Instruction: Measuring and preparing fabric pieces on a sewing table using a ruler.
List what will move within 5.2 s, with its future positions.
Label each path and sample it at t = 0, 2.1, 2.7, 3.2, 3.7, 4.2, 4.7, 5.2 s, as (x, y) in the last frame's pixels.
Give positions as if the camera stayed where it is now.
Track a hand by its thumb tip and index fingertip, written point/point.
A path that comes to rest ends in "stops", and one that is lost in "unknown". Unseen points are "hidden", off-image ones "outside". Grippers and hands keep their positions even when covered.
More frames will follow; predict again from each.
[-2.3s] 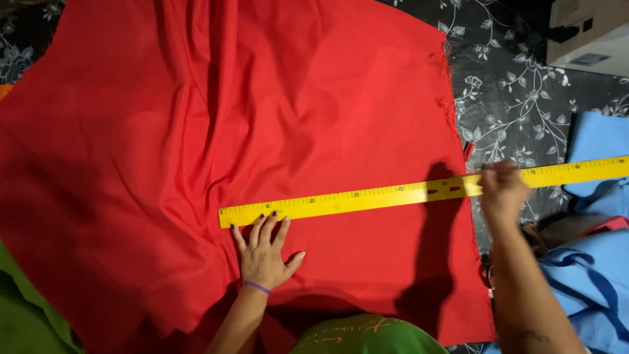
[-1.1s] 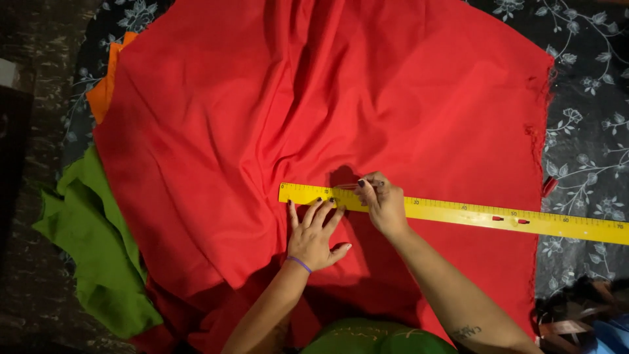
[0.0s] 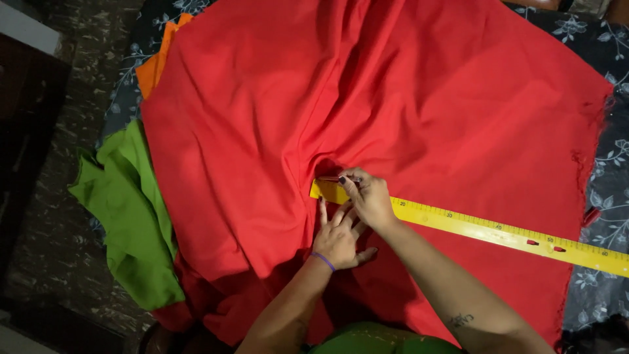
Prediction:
long yellow ruler: (545, 246) outside outside outside outside outside outside outside
large red fabric: (364, 162) (364, 162) (363, 187) (386, 160) (394, 187) (396, 188) (395, 213) (403, 251)
left hand: (377, 250)/(370, 217) outside outside (599, 345)/(604, 329) (381, 312)/(374, 305) (323, 283)/(316, 280) (285, 328)/(272, 325) (332, 312)/(321, 293)
right hand: (342, 178)/(340, 177) outside outside unknown

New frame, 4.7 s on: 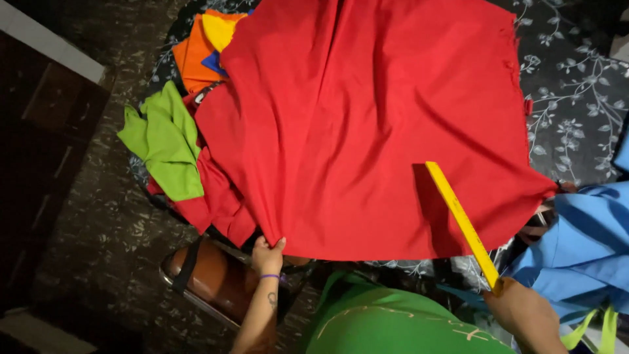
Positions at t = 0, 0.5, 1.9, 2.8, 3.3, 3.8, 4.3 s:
long yellow ruler: (493, 280) (499, 292) (497, 266) (495, 304) (494, 316) (483, 321) (485, 326)
large red fabric: (364, 123) (365, 127) (367, 108) (380, 118) (377, 123) (373, 122) (372, 120)
left hand: (284, 238)/(273, 239) (316, 187)/(306, 168) (442, 129)/(445, 93) (343, 243)/(344, 214) (348, 254)/(343, 224) (347, 258)/(353, 222) (348, 258)/(356, 223)
right hand: (485, 291)/(501, 291) (492, 304)/(505, 304) (483, 274)/(498, 290) (482, 316)/(497, 327) (484, 333)/(500, 336) (475, 341)/(490, 341) (474, 344)/(489, 348)

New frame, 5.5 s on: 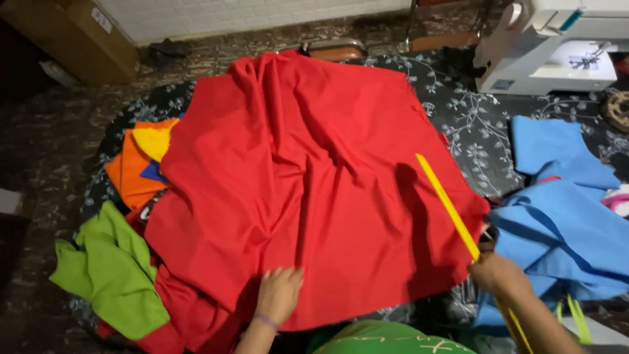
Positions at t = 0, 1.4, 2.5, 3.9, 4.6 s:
long yellow ruler: (476, 256) (458, 178) (447, 204) (360, 161) (324, 121)
large red fabric: (305, 192) (305, 158) (309, 177) (306, 199) (306, 199)
left hand: (301, 281)/(302, 271) (392, 154)/(394, 127) (302, 167)/(287, 143) (252, 184)/(258, 181) (264, 152)/(258, 156)
right hand: (467, 264)/(476, 267) (450, 186)/(457, 190) (432, 180)/(455, 184) (483, 178)/(497, 171) (573, 233)/(572, 229)

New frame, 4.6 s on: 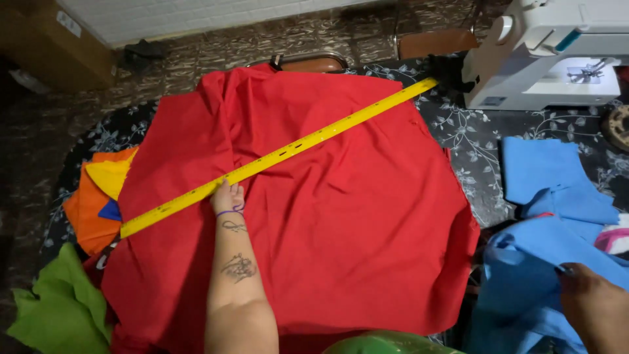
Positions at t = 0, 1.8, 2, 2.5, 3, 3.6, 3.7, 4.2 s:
long yellow ruler: (289, 150) (297, 162) stops
large light blue fabric: (545, 280) (482, 183) (429, 198) (354, 198) (342, 196) (333, 202) stops
left hand: (230, 180)/(223, 185) (234, 115)/(249, 112) (247, 95)/(262, 96) (284, 98)/(281, 74) (339, 265)/(319, 261) (296, 269)/(288, 269) (296, 273)/(288, 273) (297, 282)/(291, 281)
right hand: (561, 278)/(560, 270) outside (613, 131)/(616, 123) (428, 143)/(406, 130) (451, 233)/(454, 225) (470, 280)/(468, 268) (482, 273)/(480, 265) (445, 246)/(454, 246)

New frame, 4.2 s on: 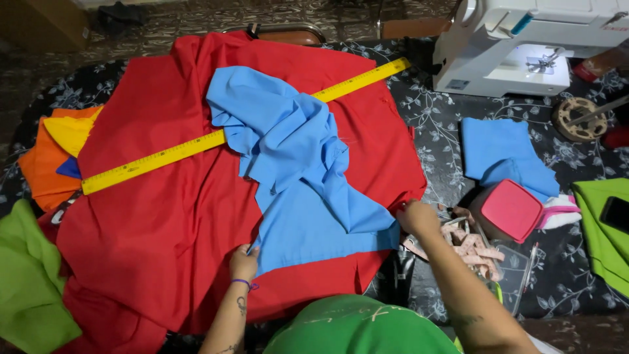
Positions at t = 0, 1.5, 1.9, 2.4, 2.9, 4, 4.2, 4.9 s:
large light blue fabric: (300, 175) (302, 182) (308, 194) (306, 193) (310, 195) (310, 200) (309, 200) (305, 200)
left hand: (258, 245)/(253, 245) (275, 271)/(272, 270) (282, 287)/(270, 297) (277, 289)/(274, 294) (273, 290)/(264, 299) (263, 297)/(248, 299) (292, 250)/(276, 242) (354, 156)/(338, 153)
right hand: (399, 214)/(407, 215) (436, 249)/(436, 249) (434, 265)/(438, 266) (433, 266)/(434, 263) (460, 274)/(467, 275) (451, 269)/(452, 274) (450, 269)/(454, 277) (448, 278)/(447, 281)

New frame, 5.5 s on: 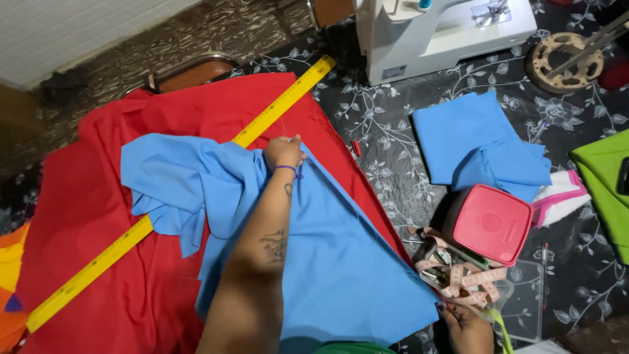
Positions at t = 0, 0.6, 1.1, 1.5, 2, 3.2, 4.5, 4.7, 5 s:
large light blue fabric: (275, 241) (279, 232) (288, 239) (287, 240) (289, 245) (283, 236) (289, 231) stops
pink measuring tape bundle: (462, 275) (462, 275) (462, 275) (466, 267) (481, 241) (480, 232) stops
left hand: (298, 136)/(301, 148) (305, 217)/(299, 204) (237, 335)/(228, 337) outside outside outside (193, 332)/(189, 329) (178, 286)/(173, 282) (165, 237)/(164, 237)
right hand: (445, 311)/(446, 311) (440, 310)/(452, 319) (431, 307)/(435, 288) (442, 296)/(441, 279) (460, 278)/(458, 267) (430, 299)/(437, 294) (341, 312)/(343, 299) (312, 275)/(317, 263) (279, 231)/(298, 215)

